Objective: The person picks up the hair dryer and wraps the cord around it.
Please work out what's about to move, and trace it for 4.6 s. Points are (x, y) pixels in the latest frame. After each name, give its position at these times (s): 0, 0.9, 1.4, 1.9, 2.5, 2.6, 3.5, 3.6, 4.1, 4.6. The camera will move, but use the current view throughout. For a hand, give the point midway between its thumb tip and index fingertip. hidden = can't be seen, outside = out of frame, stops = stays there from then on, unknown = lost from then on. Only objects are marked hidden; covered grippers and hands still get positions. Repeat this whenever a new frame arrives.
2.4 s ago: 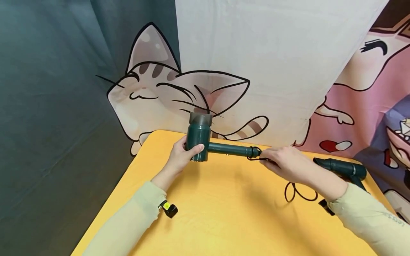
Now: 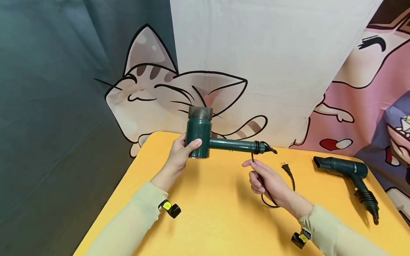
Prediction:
dark green hair dryer with gold rim and black cord: (214, 143) (218, 153) (219, 157) (217, 153) (219, 148) (219, 149) (221, 159) (222, 160) (219, 160) (218, 153)
left hand: (200, 138) (205, 148) (205, 151) (204, 146) (205, 142) (206, 142) (210, 151) (210, 152) (207, 153) (205, 147)
right hand: (248, 167) (267, 162) (269, 145) (261, 151) (255, 167) (254, 169) (264, 180) (265, 175) (263, 160) (269, 153)

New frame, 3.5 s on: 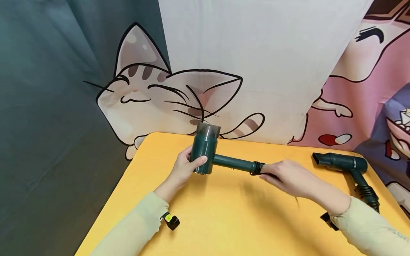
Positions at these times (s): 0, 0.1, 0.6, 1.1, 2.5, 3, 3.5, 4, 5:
dark green hair dryer with gold rim and black cord: (217, 160) (218, 161) (215, 161) (214, 154) (205, 142) (210, 151) (211, 155) (211, 145) (206, 140)
left hand: (206, 152) (206, 153) (202, 154) (200, 148) (190, 137) (196, 145) (197, 148) (193, 139) (190, 136)
right hand: (261, 180) (262, 175) (260, 159) (266, 152) (248, 177) (259, 158) (258, 148) unknown

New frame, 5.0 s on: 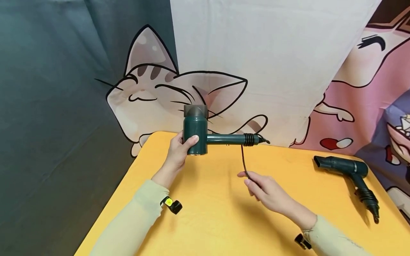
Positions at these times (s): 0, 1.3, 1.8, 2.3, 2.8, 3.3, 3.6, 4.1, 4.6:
dark green hair dryer with gold rim and black cord: (211, 139) (213, 147) (216, 142) (213, 139) (216, 149) (219, 155) (221, 156) (223, 152) (227, 149)
left hand: (196, 134) (197, 139) (198, 136) (198, 134) (204, 141) (206, 144) (209, 144) (211, 140) (217, 137)
right hand: (242, 179) (260, 144) (247, 155) (239, 169) (253, 167) (252, 162) (250, 158) (254, 147) (252, 151)

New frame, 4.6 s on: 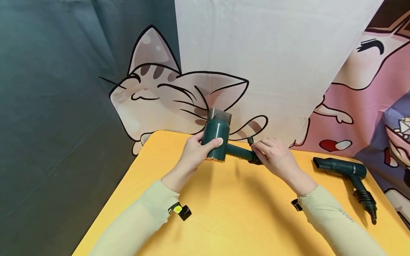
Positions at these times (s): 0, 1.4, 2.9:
dark green hair dryer with gold rim and black cord: (228, 148) (244, 143) (293, 154)
left hand: (218, 136) (228, 135) (207, 164)
right hand: (253, 150) (259, 155) (298, 170)

